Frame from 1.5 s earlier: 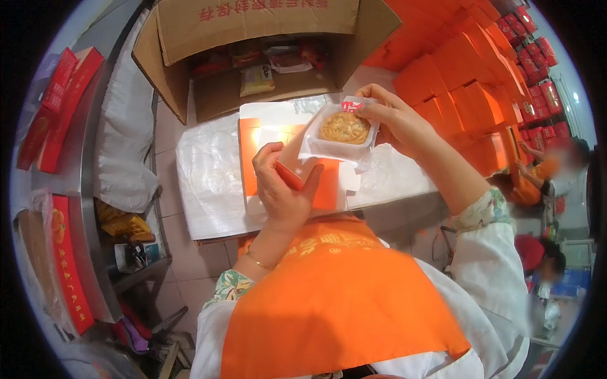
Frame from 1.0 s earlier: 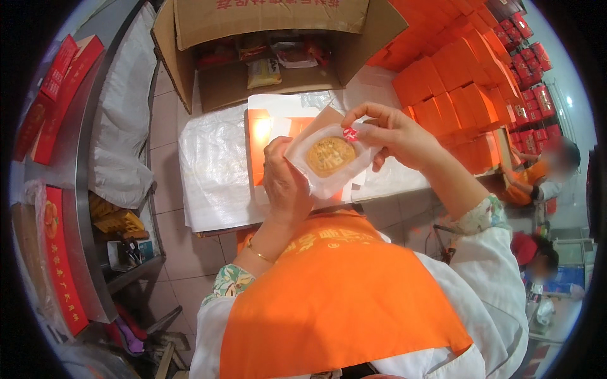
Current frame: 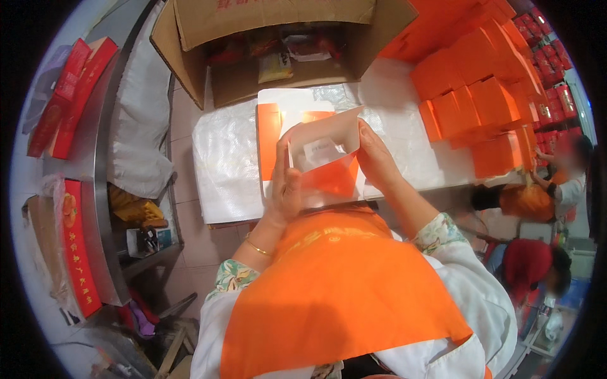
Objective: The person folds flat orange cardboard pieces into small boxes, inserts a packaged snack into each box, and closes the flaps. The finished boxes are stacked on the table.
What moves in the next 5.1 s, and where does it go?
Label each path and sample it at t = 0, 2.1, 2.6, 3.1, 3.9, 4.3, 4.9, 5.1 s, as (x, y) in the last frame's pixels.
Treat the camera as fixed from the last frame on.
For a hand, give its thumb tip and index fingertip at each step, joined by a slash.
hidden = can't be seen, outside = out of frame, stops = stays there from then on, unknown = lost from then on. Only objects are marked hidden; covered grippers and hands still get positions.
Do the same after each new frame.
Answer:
packaged mooncake: (322, 152) (333, 175) (330, 171) (323, 152) hidden hidden hidden hidden
orange cardboard box: (325, 159) (328, 173) (328, 170) (329, 178) (344, 205) (347, 207) (351, 212) (351, 213)
left hand: (303, 164)/(299, 132) (306, 155)/(310, 144) (303, 156)/(307, 142) (305, 144)/(311, 128) (317, 172)/(331, 164) (326, 189)/(331, 174) (330, 203)/(339, 191) (330, 197)/(340, 186)
right hand: (360, 128)/(340, 118) (342, 150)/(328, 149) (348, 146)/(333, 140) (343, 137)/(340, 136) (363, 171)/(346, 165) (361, 186)/(350, 174) (365, 198)/(354, 180) (366, 198)/(355, 181)

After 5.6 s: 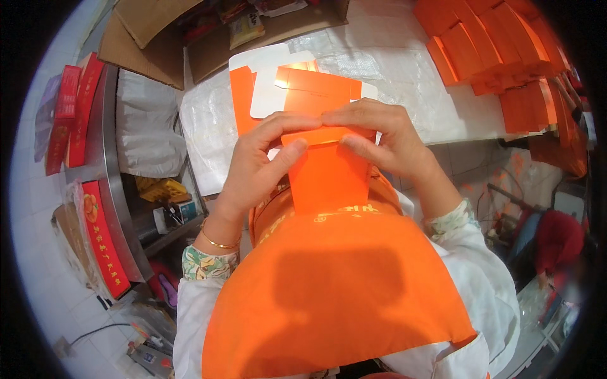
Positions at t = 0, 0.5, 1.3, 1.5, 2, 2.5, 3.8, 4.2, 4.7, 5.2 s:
orange cardboard box: (328, 171) (331, 170) (337, 159) (331, 159) (369, 103) (501, 137) hidden hidden hidden hidden
orange and white box blank: (315, 95) (315, 95) (315, 95) (315, 95) (315, 95) (315, 95) (314, 115) (309, 112) (283, 104) (302, 105)
orange and white box blank: (242, 97) (242, 97) (242, 97) (242, 97) (242, 97) (242, 97) (242, 97) (242, 97) (209, 70) (248, 49)
left hand: (301, 143)/(313, 127) (304, 133)/(326, 125) (318, 161)/(317, 130) (312, 153)/(304, 122) (343, 100)/(322, 69) (322, 114)/(311, 87) (259, 119)/(248, 102) (290, 131)/(271, 107) (263, 128)/(205, 109) (234, 103)/(235, 97)
right hand: (346, 139)/(330, 122) (355, 130)/(336, 122) (369, 151)/(369, 96) (363, 166)/(364, 113) (408, 120)/(399, 106) (520, 152)/(515, 144) (410, 103)/(404, 87) (331, 105)/(334, 77) (332, 91)/(328, 95) (341, 81)/(344, 78)

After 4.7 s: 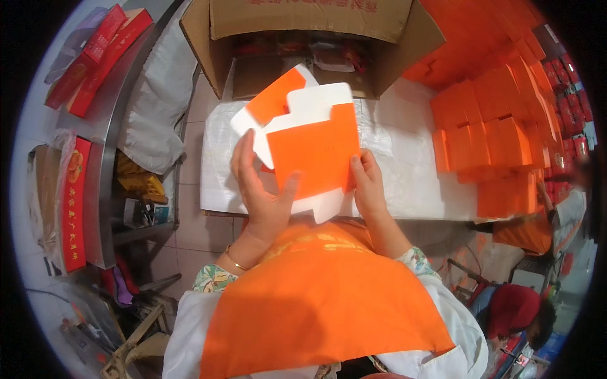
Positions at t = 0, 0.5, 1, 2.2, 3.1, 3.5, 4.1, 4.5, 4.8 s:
orange and white box blank: (314, 154) (325, 160) (309, 157) (326, 203) (333, 216) (324, 189) (347, 184) (308, 133) (305, 127)
orange and white box blank: (273, 100) (375, 102) stops
left hand: (296, 171)/(254, 133) (267, 135)/(266, 129) (278, 140)/(285, 119) (352, 160)/(352, 158) (344, 198)/(344, 184) (324, 150)/(328, 144) (321, 178)/(326, 158) (293, 153)/(295, 141) (316, 167)/(295, 128)
right hand: (353, 156)/(348, 158) (365, 151)/(367, 148) (380, 141)/(393, 117) (373, 186)/(363, 153) (341, 158)/(343, 152) (326, 114)/(328, 108) (317, 122)/(317, 104) (339, 135)/(372, 96) (317, 159)/(333, 108)

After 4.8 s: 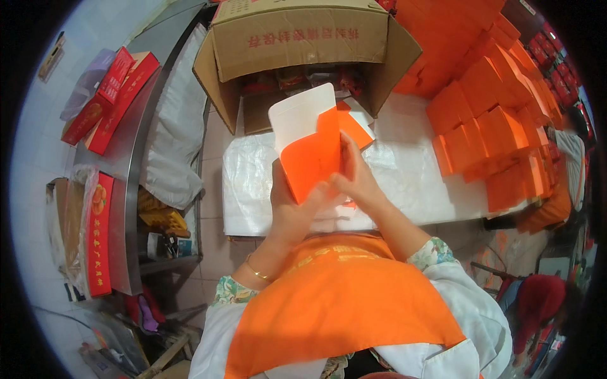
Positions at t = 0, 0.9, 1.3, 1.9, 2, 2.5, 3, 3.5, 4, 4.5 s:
orange and white box blank: (311, 152) (329, 193) (330, 185) (339, 185) (337, 184) (349, 186) (357, 200) (355, 204) (343, 187) (348, 202)
left hand: (324, 185)/(302, 154) (328, 226)/(313, 196) (329, 201)/(307, 189) (330, 171)/(284, 141) (331, 178)/(290, 146) (336, 165)/(322, 132) (340, 169)/(339, 169) (321, 167)/(329, 179) (315, 131)/(327, 146) (318, 154)/(319, 168)
right hand: (325, 178)/(334, 132) (338, 200)/(332, 153) (349, 191)/(349, 170) (357, 161)/(362, 121) (357, 164)/(364, 129) (384, 160)/(378, 137) (394, 162)/(371, 165) (391, 165)/(379, 168) (367, 134)/(361, 142) (372, 150)/(361, 150)

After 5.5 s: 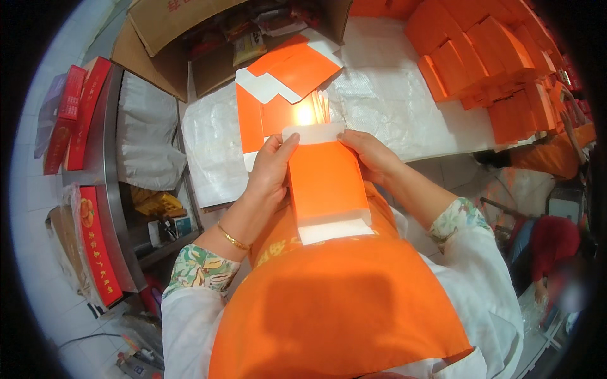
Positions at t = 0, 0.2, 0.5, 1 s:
left hand: (295, 132)/(297, 139) (300, 141)/(303, 143) (300, 149)/(303, 151) (310, 147)/(306, 134)
right hand: (337, 138)/(327, 142) (336, 143)/(330, 149) (333, 148)/(325, 151) (350, 130)/(342, 129)

